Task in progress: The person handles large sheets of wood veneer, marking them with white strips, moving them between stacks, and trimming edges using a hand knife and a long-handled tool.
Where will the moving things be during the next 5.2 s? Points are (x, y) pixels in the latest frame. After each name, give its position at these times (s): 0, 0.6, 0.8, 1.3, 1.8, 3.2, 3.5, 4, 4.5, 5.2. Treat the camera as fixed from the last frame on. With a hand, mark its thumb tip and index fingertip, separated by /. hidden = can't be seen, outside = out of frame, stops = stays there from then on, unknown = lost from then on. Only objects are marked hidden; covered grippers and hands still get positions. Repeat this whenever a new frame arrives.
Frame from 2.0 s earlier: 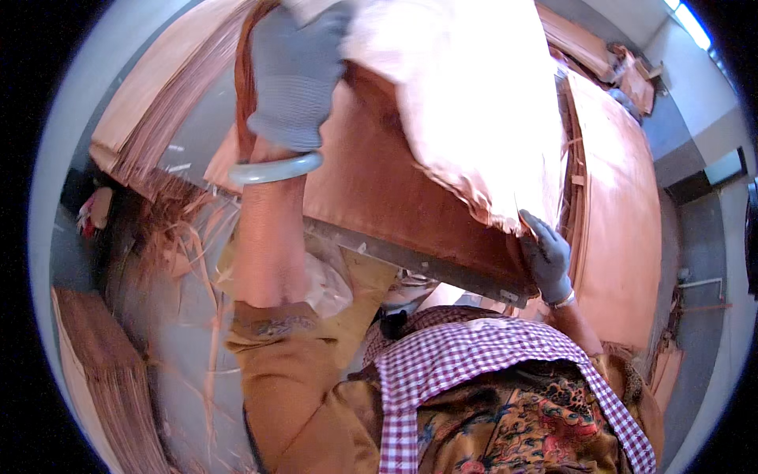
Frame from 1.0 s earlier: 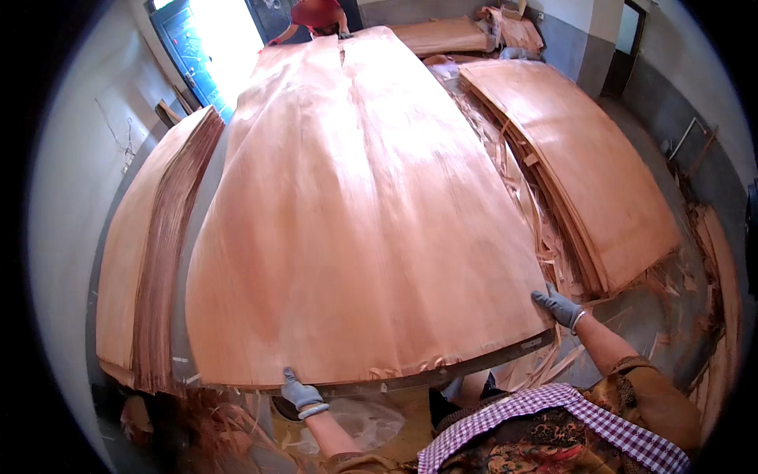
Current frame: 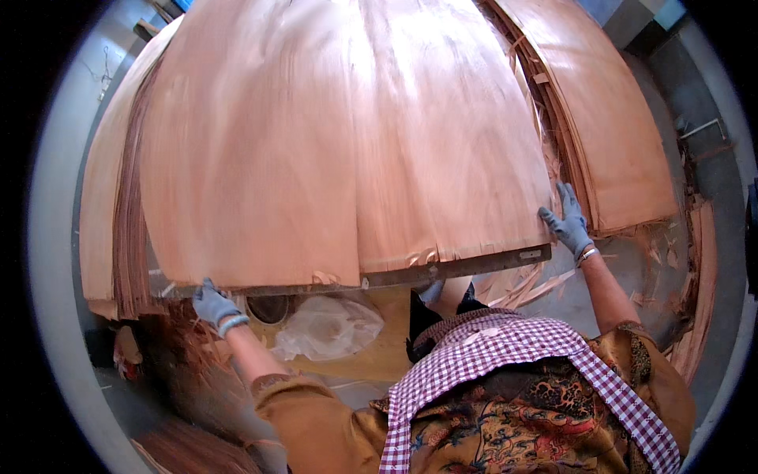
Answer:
large split veneer sheet: (343, 136) (302, 53) (368, 36) (444, 62) (407, 73) (383, 107) (348, 133) (321, 116) (287, 127) (345, 116)
left hand: (207, 280)/(208, 284) (440, 230)/(434, 194) (590, 256)/(601, 223) (498, 194)/(491, 166) (380, 206)/(347, 181) (416, 285)/(408, 262) (274, 285)/(277, 281) (248, 276)/(257, 256) (218, 282)/(217, 267) (272, 284)/(266, 279)
right hand: (544, 211)/(561, 183) (527, 160)/(511, 76) (592, 262)/(614, 60) (646, 204)/(641, 195) (605, 207)/(587, 204) (485, 279)/(470, 241) (459, 274)/(433, 218) (383, 228)/(369, 179) (398, 201)/(394, 155) (354, 218)/(348, 182)

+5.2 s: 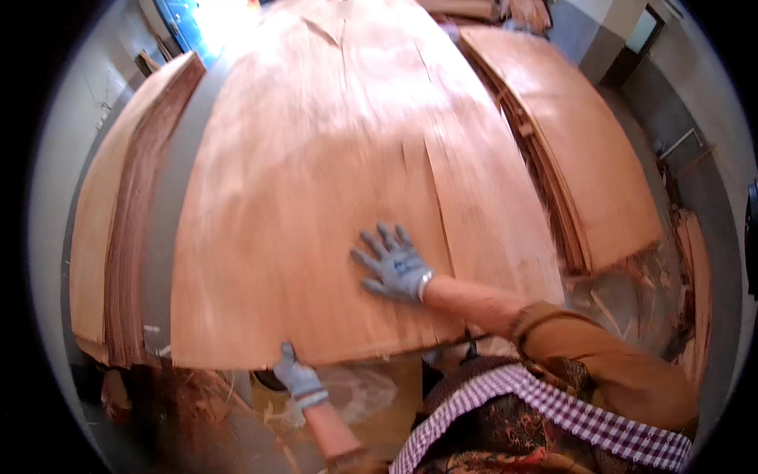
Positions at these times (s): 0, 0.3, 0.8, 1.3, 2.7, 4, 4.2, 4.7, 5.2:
large split veneer sheet: (349, 184) (398, 215) (461, 240) stops
white perforated tape strip: hidden hidden hidden hidden outside (511, 403) (512, 370) (474, 279) (463, 280)
left hand: (281, 342)/(273, 336) (285, 343)/(290, 330) (435, 329)/(408, 311) (507, 268)/(492, 245) outside (496, 407)/(495, 403) (489, 370)/(489, 366) (446, 273)/(434, 281) (451, 309)/(449, 295)
right hand: (362, 282)/(355, 247) (499, 219)/(493, 182) (518, 306)/(500, 278) (521, 244)/(503, 220) (490, 417)/(475, 417) (523, 408)/(511, 401) (532, 375)/(522, 371) (497, 278)/(490, 276) (486, 278)/(478, 277)

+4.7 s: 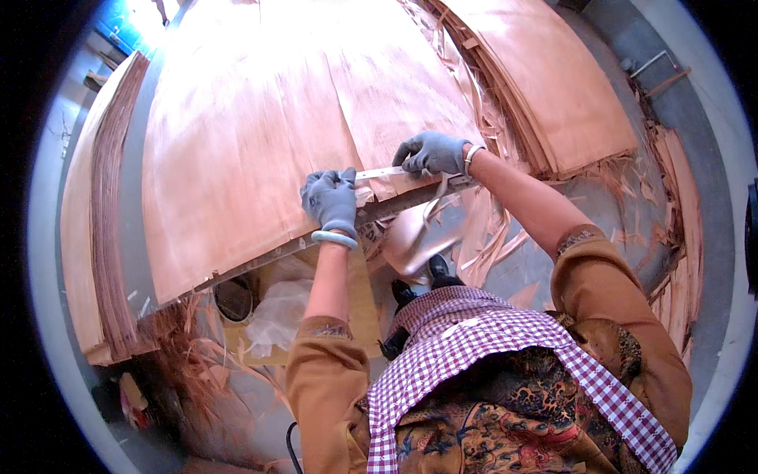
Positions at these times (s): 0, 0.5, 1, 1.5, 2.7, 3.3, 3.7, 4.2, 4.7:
white perforated tape strip: (381, 173) (368, 175) (373, 174) (373, 168) (516, 93) (394, 93) (397, 92) (421, 62) (318, 280)
left hand: (350, 171)/(340, 182) (356, 206)/(349, 190) (366, 199)/(354, 179) (377, 202)/(363, 174) (400, 204)/(380, 172) (350, 93)/(335, 76) (355, 90)/(337, 72) (355, 94)/(345, 76) (356, 323)/(350, 307)
right hand: (406, 168)/(400, 168) (392, 169)/(386, 170) (395, 168)/(387, 169) (396, 162)/(390, 165) (486, 50)/(479, 50) (353, 79)/(352, 78) (359, 75)/(366, 79) (347, 85)/(345, 82) (330, 283)/(308, 280)

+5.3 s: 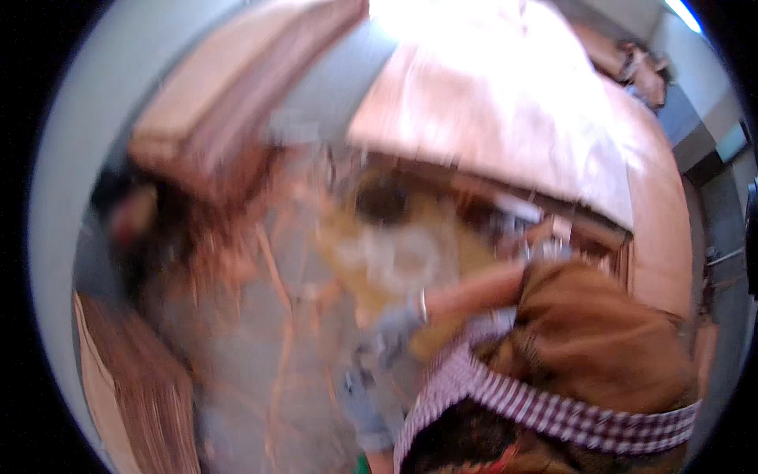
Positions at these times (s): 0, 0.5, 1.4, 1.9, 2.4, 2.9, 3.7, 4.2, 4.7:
white perforated tape strip: hidden hidden hidden hidden hidden (252, 278) (177, 223) (154, 172) (208, 94)
small yellow wooden table: (403, 255) (377, 268) (398, 258) (402, 258) (409, 253) (367, 226) (367, 226) (367, 226) hidden
left hand: (357, 381)/(362, 378) (362, 315)/(366, 316) (374, 308)/(382, 307) (327, 279)/(333, 276) (326, 311)/(327, 310) (267, 298)/(267, 286) (165, 224)/(168, 221) (157, 158)/(158, 159) (197, 80)/(197, 82)
right hand: (388, 362)/(361, 353) (407, 328)/(391, 305) (476, 289)/(493, 266) (484, 288)/(499, 265) (496, 293)/(510, 268) (257, 298)/(254, 286) (190, 222)/(189, 219) (207, 168)/(209, 156) (260, 141)/(273, 144)

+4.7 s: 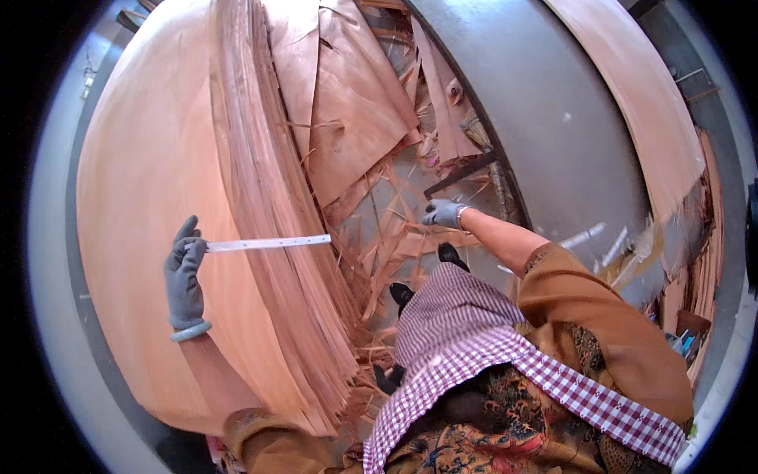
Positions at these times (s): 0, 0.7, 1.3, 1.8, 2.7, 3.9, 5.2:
white perforated tape strip: (268, 243) (270, 241) (260, 227) (258, 223) (264, 221) (268, 235) (513, 161)
folded veneer sheet: (338, 101) (349, 125) (330, 73) (311, 41) (284, 13) outside (538, 44)
left hand: (197, 243)/(202, 246) (216, 224)/(221, 227) (219, 225)/(224, 234) (235, 227)/(234, 232) (246, 223)/(246, 226) (266, 265)/(272, 262) (486, 128)/(510, 122)
right hand: (418, 224)/(424, 211) (384, 131)/(393, 130) (348, 120)/(351, 118) (314, 88)/(320, 88) (291, 66)/(299, 68) (241, 22)/(256, 25) (656, 97)/(648, 93)

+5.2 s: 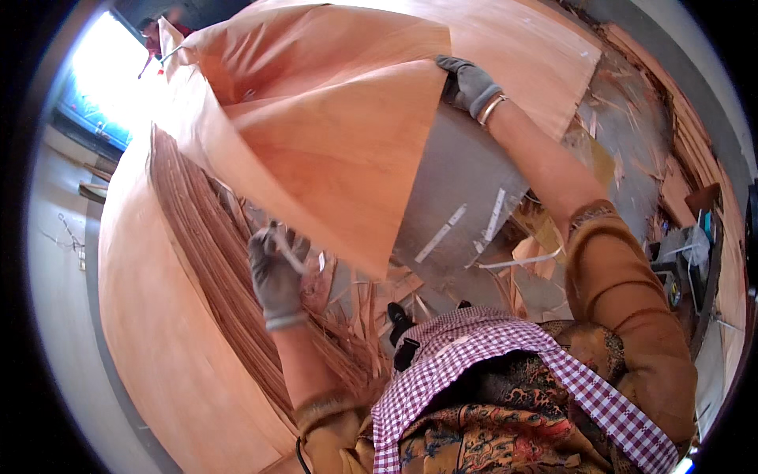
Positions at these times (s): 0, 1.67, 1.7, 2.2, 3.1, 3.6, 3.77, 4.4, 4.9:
white perforated tape strip: (288, 251) (373, 286) (378, 286) (485, 202) (545, 170) (554, 172) (588, 157) (581, 93) hidden
folded veneer sheet: (320, 118) (321, 41) (315, 24) (341, 20) (486, 32) (444, 31) (450, 6) outside outside
left hand: (256, 247)/(266, 233) (341, 277)/(351, 262) (348, 276)/(357, 261) (458, 181)/(472, 175) (519, 151)/(523, 144) (548, 181)/(540, 180) (591, 158)/(583, 154) (558, 73)/(557, 69) (510, 17)/(508, 23)
right hand: (442, 59)/(434, 63) (233, 23)/(236, 14) (224, 10)/outside unknown

